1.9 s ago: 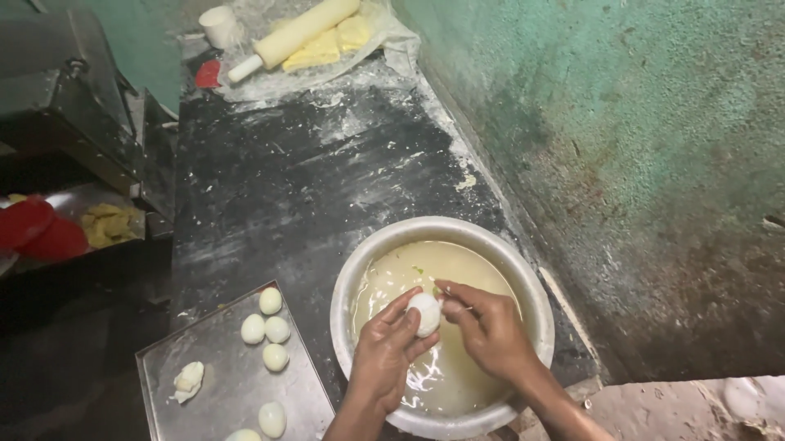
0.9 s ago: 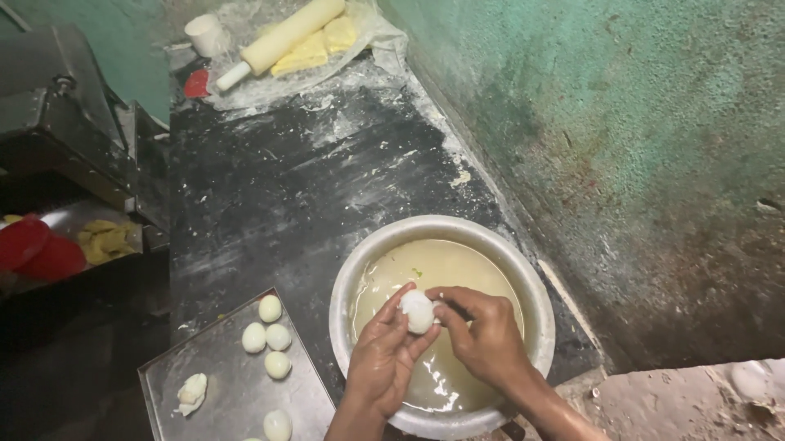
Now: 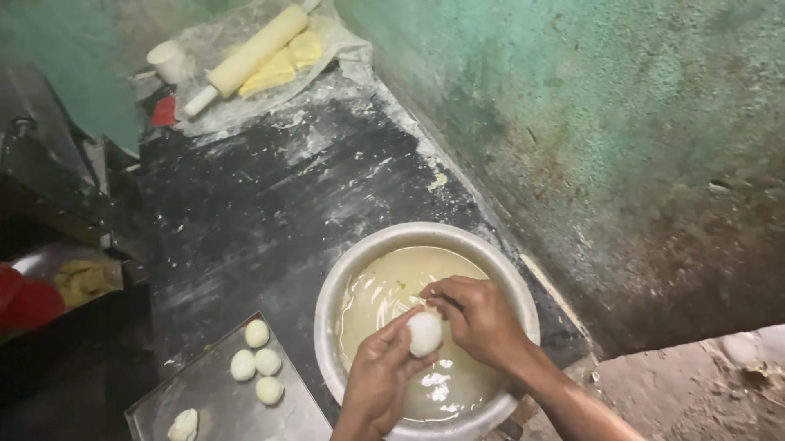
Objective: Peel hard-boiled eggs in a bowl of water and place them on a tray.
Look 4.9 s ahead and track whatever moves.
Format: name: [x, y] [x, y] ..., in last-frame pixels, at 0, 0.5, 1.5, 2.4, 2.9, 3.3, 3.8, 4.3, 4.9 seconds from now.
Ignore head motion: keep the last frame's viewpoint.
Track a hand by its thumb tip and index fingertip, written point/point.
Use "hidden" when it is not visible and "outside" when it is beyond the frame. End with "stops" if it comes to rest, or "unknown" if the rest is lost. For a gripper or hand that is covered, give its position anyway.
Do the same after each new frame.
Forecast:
hard-boiled egg: [423, 333] [415, 333] [421, 335] [396, 330] [406, 329] [395, 317] [410, 329] [404, 385] [406, 364]
left hand: [412, 328]/[428, 311] [407, 328]/[421, 306] [405, 330]/[420, 310] [389, 327]/[397, 301] [400, 332]/[401, 290] [401, 326]/[396, 296] [417, 343]/[395, 294] [372, 315]/[391, 296] [327, 351]/[323, 327]
right hand: [436, 307]/[431, 299] [443, 312]/[429, 301] [432, 322]/[426, 302] [420, 315]/[408, 304] [421, 307]/[403, 300] [412, 323]/[404, 299] [436, 318]/[411, 290] [472, 320]/[447, 288] [448, 405]/[410, 392]

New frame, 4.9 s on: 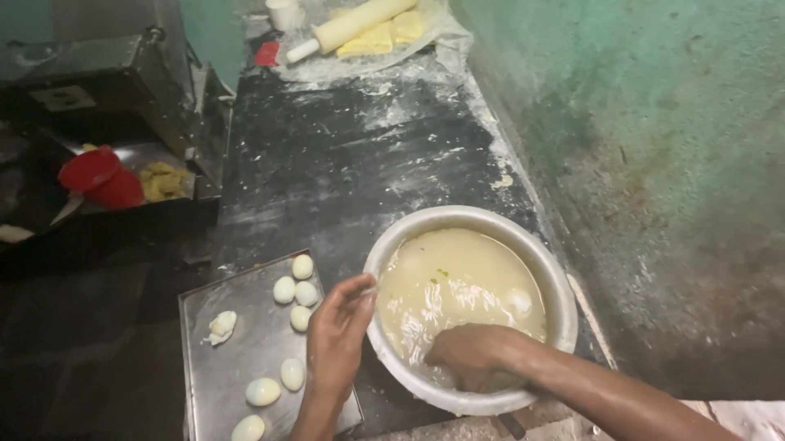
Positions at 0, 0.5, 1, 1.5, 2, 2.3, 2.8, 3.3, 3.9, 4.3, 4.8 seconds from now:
hard-boiled egg: [452, 333] [467, 311] [345, 357] [264, 350] [296, 337] stops
hard-boiled egg: hidden hidden hidden hidden hidden hidden hidden [454, 364] [450, 318] [455, 325] [453, 314]
left hand: [372, 302]/[371, 280] [273, 408]/[268, 387] [313, 333]/[333, 316] [287, 342]/[266, 315] [409, 309]/[406, 278] [420, 299]/[424, 283] [408, 284]/[409, 278] [462, 365]/[460, 328] [446, 301]/[458, 299] [454, 312]/[461, 302] [449, 305]/[455, 294]
right hand: [467, 388]/[430, 367] [472, 334]/[447, 310] [383, 324]/[379, 279] [457, 385]/[449, 373] [475, 336]/[462, 330] [495, 312]/[491, 273] [482, 315]/[481, 271] [493, 323]/[494, 307] [462, 320]/[457, 305] [472, 314]/[467, 301] [456, 330]/[462, 293]

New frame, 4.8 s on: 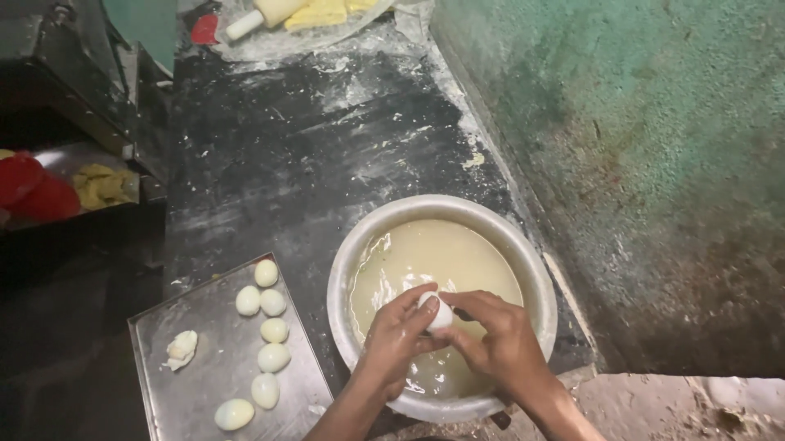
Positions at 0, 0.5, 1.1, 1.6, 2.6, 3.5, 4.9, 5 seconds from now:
hard-boiled egg: [435, 311] [438, 309] [445, 302] [438, 301] [431, 299] [428, 291] [418, 284] [409, 279]
left hand: [431, 302]/[437, 286] [434, 302]/[443, 289] [431, 300]/[441, 284] [433, 291]/[444, 274] [412, 291]/[430, 275] [409, 283]/[419, 264] [411, 279]/[425, 262] [393, 276]/[413, 268]
right hand: [440, 330]/[444, 290] [453, 299]/[449, 285] [465, 303]/[453, 287] [454, 309]/[454, 276] [450, 291]/[439, 275] [426, 311]/[429, 261] [443, 301]/[445, 294] [446, 308]/[454, 300]

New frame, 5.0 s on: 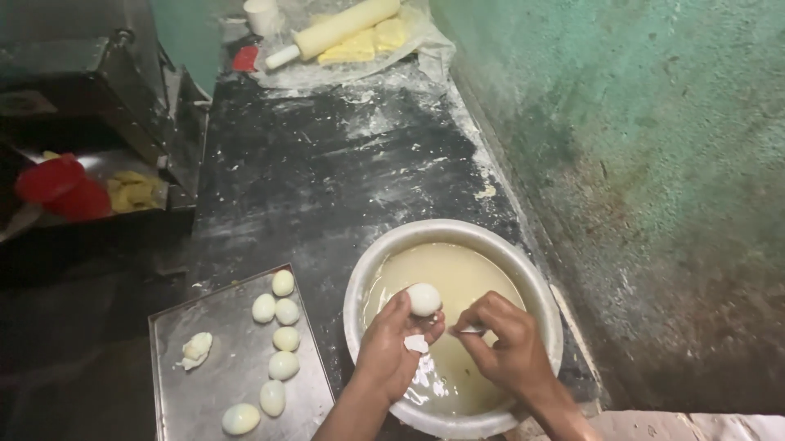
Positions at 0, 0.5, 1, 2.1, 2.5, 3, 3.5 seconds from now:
hard-boiled egg: [423, 300] [424, 305] hidden [221, 373] [236, 365] [252, 366] [251, 366]
left hand: [407, 296]/[426, 290] [400, 296]/[431, 305] [432, 379]/[423, 357] [249, 380]/[217, 354] [257, 369]/[235, 350] [267, 364]/[252, 346] [265, 365]/[251, 345]
right hand: [458, 330]/[465, 322] [466, 311]/[459, 298] [469, 312]/[444, 285] [411, 369]/[399, 346] [403, 362]/[388, 332] [408, 347]/[392, 331] [456, 347]/[435, 327]

